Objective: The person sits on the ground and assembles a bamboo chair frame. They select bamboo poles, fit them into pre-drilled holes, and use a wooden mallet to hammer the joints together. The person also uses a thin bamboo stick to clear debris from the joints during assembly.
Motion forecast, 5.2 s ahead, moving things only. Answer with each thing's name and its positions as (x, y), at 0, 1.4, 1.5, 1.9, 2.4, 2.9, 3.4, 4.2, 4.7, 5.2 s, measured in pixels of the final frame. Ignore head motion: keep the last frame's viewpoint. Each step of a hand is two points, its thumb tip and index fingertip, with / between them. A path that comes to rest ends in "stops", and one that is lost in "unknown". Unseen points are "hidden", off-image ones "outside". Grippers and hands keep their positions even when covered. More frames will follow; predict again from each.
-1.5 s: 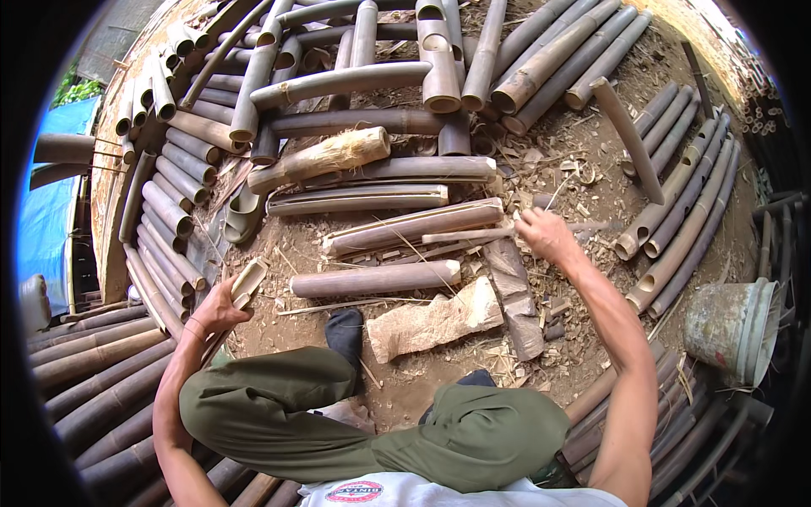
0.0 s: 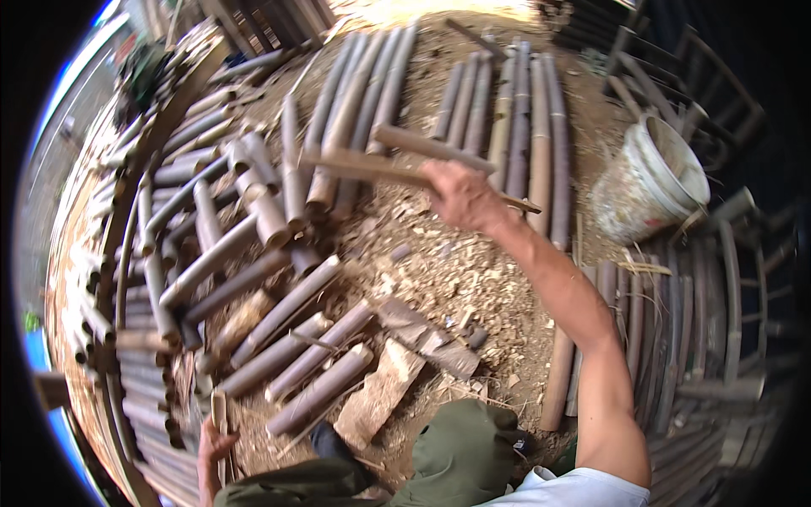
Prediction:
bundle of split bamboo strips: (221, 425) (382, 283) (422, 273) (429, 304) (255, 335) (199, 357) (243, 435) (226, 420) (220, 415) (229, 412)
long flat bamboo strip: (412, 177) (704, 202) stops
reddish split bamboo tube: (319, 351) (319, 351) (319, 351) (319, 351) (329, 351) (446, 215) (601, 157) stops
grey split bamboo tube: (275, 356) (275, 356) (275, 356) (275, 356) (275, 356) (275, 356) (275, 356) (535, 167) (529, 151) (529, 151)
dark split bamboo tube: (289, 308) (289, 308) (289, 308) (289, 308) (289, 308) (289, 308) (289, 308) (289, 308) (272, 327) (486, 195)
left hand: (237, 434)/(231, 417) (460, 372)/(458, 358) (477, 381)/(491, 356) (478, 338)/(431, 333) (296, 358)/(284, 351) (214, 395)/(204, 386) (261, 474)/(244, 465) (243, 457)/(233, 448) (241, 458)/(226, 450) (242, 453)/(230, 441)
right hand: (425, 183)/(422, 177) (437, 392)/(442, 376) (451, 383)/(455, 366) (462, 395)/(469, 390) (381, 326)/(355, 313) (471, 285)/(485, 264) (348, 319)/(333, 301) (524, 226)/(558, 216) (327, 293)/(306, 278) (499, 275)/(520, 250)

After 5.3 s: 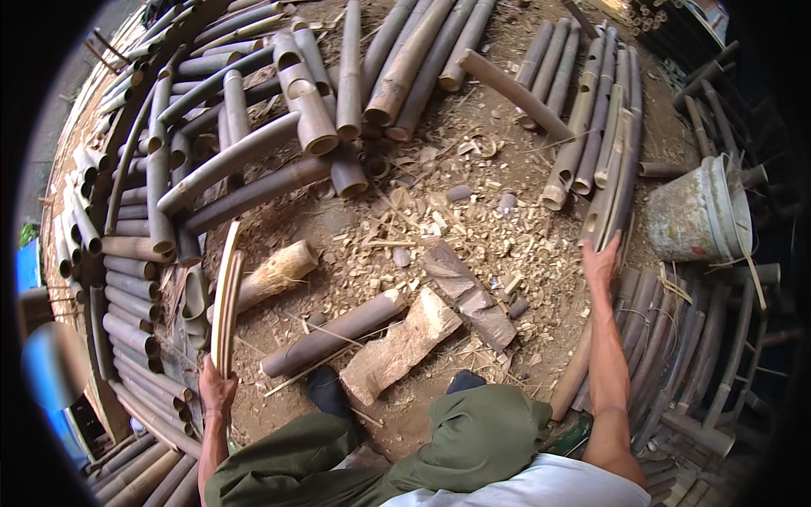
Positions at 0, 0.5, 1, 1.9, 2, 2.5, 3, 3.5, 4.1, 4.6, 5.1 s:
worn wooden mallet: (272, 275) (272, 275) (272, 275) (307, 254) (312, 251) (335, 238) (623, 133) (644, 129) stops
bundle of split bamboo strips: (226, 323) (237, 287) (294, 252) (210, 261) (212, 262) (187, 238) (425, 11) (514, 9) (552, 90) (616, 66) (616, 66)
dark split bamboo tube: (617, 181) (652, 140) stops
bamboo tube with whittled end: (333, 333) (325, 336) (635, 201) (645, 206) stops
short purple-grey bamboo tube: (532, 57) (532, 57) (532, 57) (532, 57) (532, 57) (532, 57) (532, 57) (532, 51) (548, 44) (442, 13) (353, 7)
left hand: (228, 372)/(215, 355) (232, 346)/(222, 325) (254, 309)/(247, 260) (258, 310)/(252, 297) (259, 313)/(253, 298) (199, 302)/(187, 283) (384, 97)/(377, 94) (470, 79)/(457, 77) (495, 206)/(481, 187) (543, 146)/(522, 149) (520, 157)/(506, 149)
right hand: (590, 237)/(623, 227) (374, 330)/(363, 306) (618, 249)/(641, 242) (316, 286)/(291, 265) (313, 302)/(296, 279) (382, 210)/(367, 193) (615, 178)/(635, 174) (500, 76)/(530, 71) (546, 52)/(543, 53) (450, 10)/(453, 10) (543, 93)/(565, 89)

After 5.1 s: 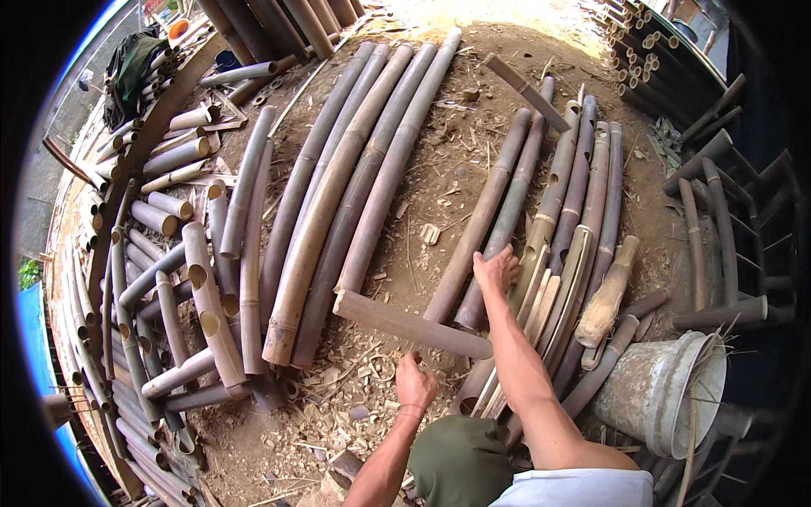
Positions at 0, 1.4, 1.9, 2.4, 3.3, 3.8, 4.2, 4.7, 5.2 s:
grey split bamboo tube: (566, 298) (566, 298) (566, 298) (566, 298) (555, 312) (576, 260) (580, 242) stops
greenish-grey bamboo pole: (509, 209) (293, 151) stops
brown bamboo pole: (483, 213) (500, 218) (326, 181) (376, 66) stops
drilled bamboo pole with two uprights: (542, 228) (552, 232) (539, 231) (470, 226) (428, 222) (424, 224) (420, 224) (416, 225) (421, 219)
thin pointed bamboo stick: hidden hidden hidden hidden hidden hidden (503, 352) (569, 306) (591, 231)
left hand: (428, 369)/(417, 356) (414, 334)/(374, 313) (415, 345)/(388, 316) (332, 396)/(289, 352) (282, 368)/(256, 321) (270, 364)/(249, 321) (264, 357)/(244, 316) (267, 344)/(247, 308) (278, 341)/(258, 309)
right hand: (480, 258)/(512, 246) (476, 241)/(514, 234) (322, 196)/(344, 185) (443, 231)/(477, 228) (543, 310)/(576, 293) (567, 263)/(581, 248) (502, 371)/(497, 364) (523, 312)/(521, 311) (606, 245)/(600, 239)

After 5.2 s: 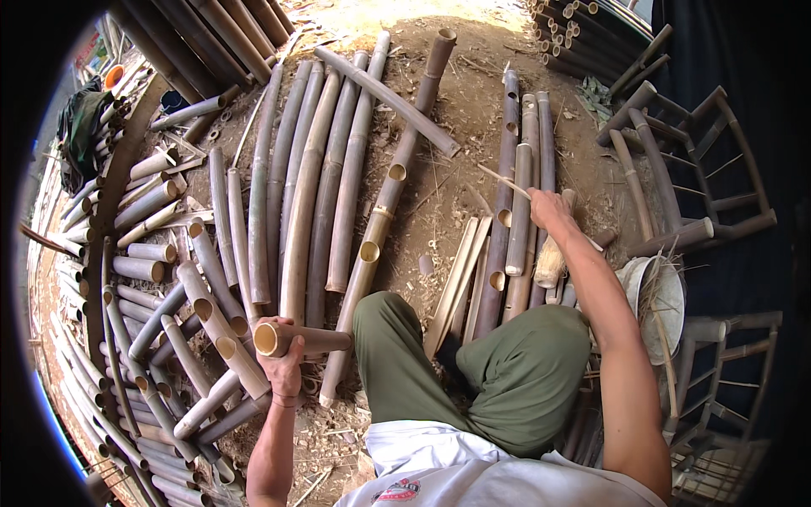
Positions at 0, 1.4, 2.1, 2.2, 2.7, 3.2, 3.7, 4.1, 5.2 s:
worn wooden mallet: (553, 253) (553, 253) (553, 243) (554, 244) (549, 244) (557, 247) (518, 139) (398, 90) (476, 160)
thin pointed bamboo stick: (522, 193) (415, 173) (429, 181) (427, 181) (369, 206) (349, 187) (361, 173) (365, 176) (350, 177)
left hand: (300, 339)/(277, 320) (393, 178)/(387, 172) (440, 190)/(416, 181) (436, 191)/(417, 184) (355, 208)/(349, 203) (351, 177)/(336, 172) (367, 159)/(351, 156) (367, 160)/(354, 162) (430, 273)/(426, 279)
right hand: (537, 201)/(532, 197) (480, 187)/(484, 164) (541, 242)/(571, 239) (543, 241)/(572, 242) (551, 227)/(542, 210) (569, 253)/(552, 235) (538, 169)/(531, 130) (434, 112)/(391, 70) (536, 230)/(552, 225)

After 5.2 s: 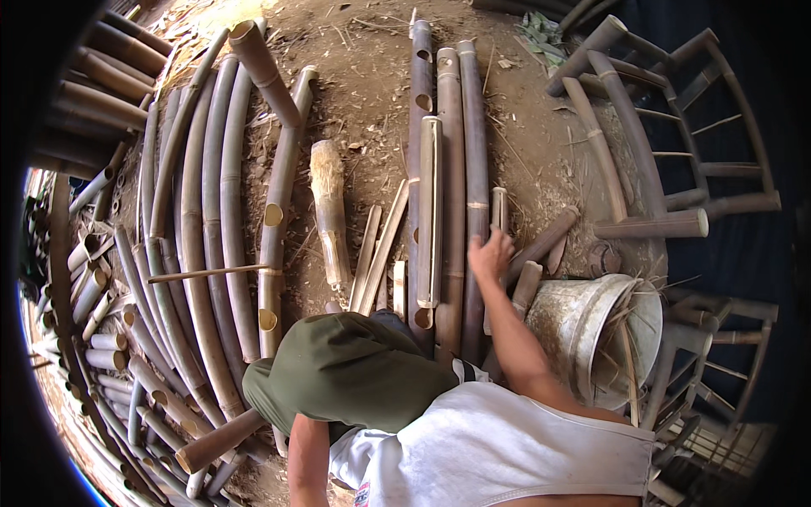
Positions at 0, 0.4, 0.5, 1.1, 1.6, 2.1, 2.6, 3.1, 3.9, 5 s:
worn wooden mallet: (331, 215) (331, 215) (331, 215) (331, 215) (331, 215) (331, 215) (347, 208) (347, 202) (243, 29) (367, 207)
dark split bamboo tube: (499, 234) (501, 232) (487, 195) (294, 213) (318, 232) (309, 238) (208, 172) (228, 172) (234, 155) (235, 173)
left hand: (342, 323)/(343, 323) (339, 322)/(340, 319) (339, 309)/(340, 305) (288, 203)/(271, 182) (316, 211)/(291, 190) (299, 216)/(280, 205) (215, 137)/(186, 125) (240, 150)/(212, 142) (249, 136)/(222, 127) (232, 149)/(215, 146)
right hand: (475, 236)/(496, 226) (501, 210)/(503, 217) (496, 175)/(481, 183) (323, 279)/(332, 208) (364, 286)/(339, 266) (339, 300)/(342, 237) (346, 232)/(377, 210) (353, 212)/(354, 215) (267, 68)/outside (368, 239)/(390, 200)

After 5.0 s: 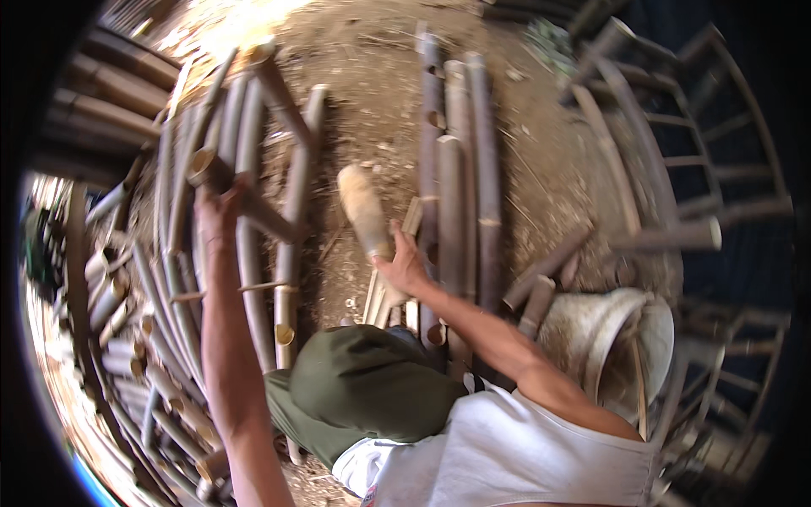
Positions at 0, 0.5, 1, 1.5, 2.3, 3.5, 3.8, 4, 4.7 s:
worn wooden mallet: (371, 231) (365, 243) (365, 243) (365, 243) (365, 243) (366, 224) (355, 217) (303, 155) (139, 447)
reddish split bamboo tube: (547, 266) (547, 266) (545, 240) (286, 258) (197, 415) (213, 420) (210, 426) (196, 431) (205, 420)
left hand: (239, 177)/(223, 173) (276, 233)/(253, 225) (311, 324)/(306, 316) (281, 253)/(273, 214) (154, 424)/(142, 399) (218, 408)/(203, 415) (232, 387)/(208, 402) (230, 387)/(200, 394) (236, 384)/(207, 385)
right hand: (376, 259)/(396, 220) (522, 279)/(544, 269) (520, 250)/(539, 262) (396, 294)/(412, 258) (285, 334)/(265, 315) (372, 256)/(391, 218) (362, 232)/(368, 229) (325, 222)/(321, 168) (192, 401)/(122, 404)

